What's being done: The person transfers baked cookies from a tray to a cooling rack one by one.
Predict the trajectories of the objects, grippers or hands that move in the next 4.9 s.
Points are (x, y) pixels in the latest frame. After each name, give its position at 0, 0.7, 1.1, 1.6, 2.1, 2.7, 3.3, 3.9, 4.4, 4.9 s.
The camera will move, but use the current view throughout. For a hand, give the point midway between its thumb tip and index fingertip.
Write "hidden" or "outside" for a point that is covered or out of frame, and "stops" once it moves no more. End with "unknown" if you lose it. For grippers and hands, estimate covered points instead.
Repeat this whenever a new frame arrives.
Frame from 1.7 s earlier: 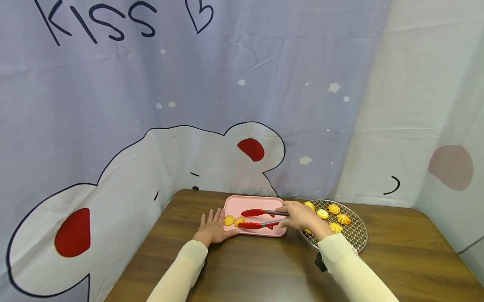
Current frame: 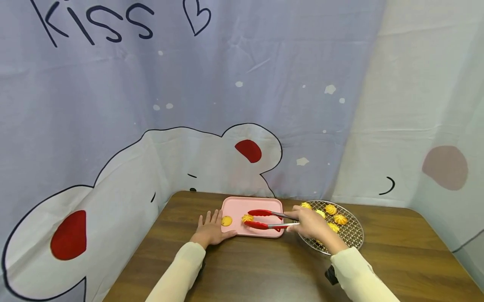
red-tipped metal tongs: (275, 220) (285, 221) (291, 222) (299, 225) (311, 228) (327, 232) (341, 237) (358, 241) (367, 244) (374, 248)
yellow swirl cookie: (247, 219) (257, 218) (263, 218) (270, 219) (281, 220) (295, 221) (308, 223) (321, 226) (331, 228) (337, 232)
right hand: (282, 220) (294, 222) (300, 224) (308, 226) (322, 231) (337, 236) (352, 243) (369, 250) (379, 254) (386, 257)

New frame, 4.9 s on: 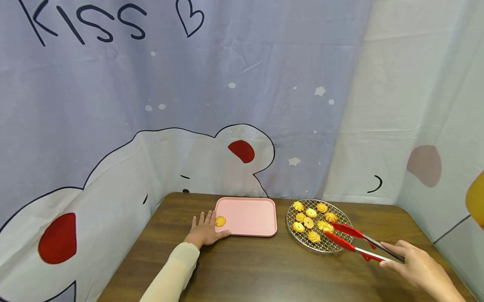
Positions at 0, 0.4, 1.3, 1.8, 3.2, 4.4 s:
red-tipped metal tongs: (363, 244) (364, 246) (364, 245) (363, 244) (342, 233) (278, 220)
right hand: (375, 252) (375, 252) (376, 250) (375, 248) (351, 237) (288, 220)

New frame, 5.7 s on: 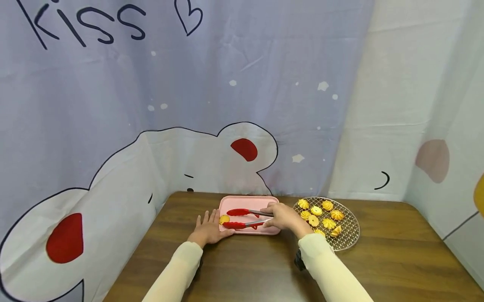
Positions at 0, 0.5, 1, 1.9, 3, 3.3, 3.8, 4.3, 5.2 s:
red-tipped metal tongs: (254, 218) (251, 218) (252, 217) (276, 214) (311, 220) (322, 223) (341, 227) (357, 232) (380, 241)
round yellow cookie: (225, 220) (224, 219) (226, 219) (249, 210) (282, 210) (291, 211) (308, 213) (323, 217) (348, 223)
right hand: (259, 218) (256, 218) (257, 218) (283, 215) (322, 223) (332, 227) (352, 234) (367, 241) (392, 249)

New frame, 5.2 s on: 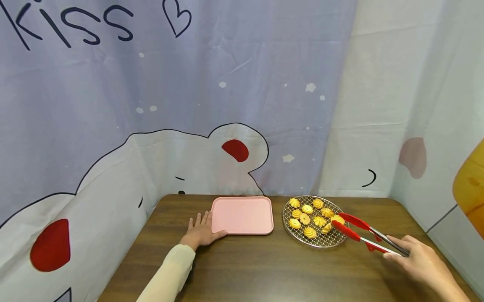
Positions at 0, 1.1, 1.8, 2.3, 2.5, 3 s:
red-tipped metal tongs: (368, 237) (369, 237) (378, 230) (383, 233) stops
right hand: (379, 244) (379, 243) (387, 239) (391, 243) (391, 244) (388, 253)

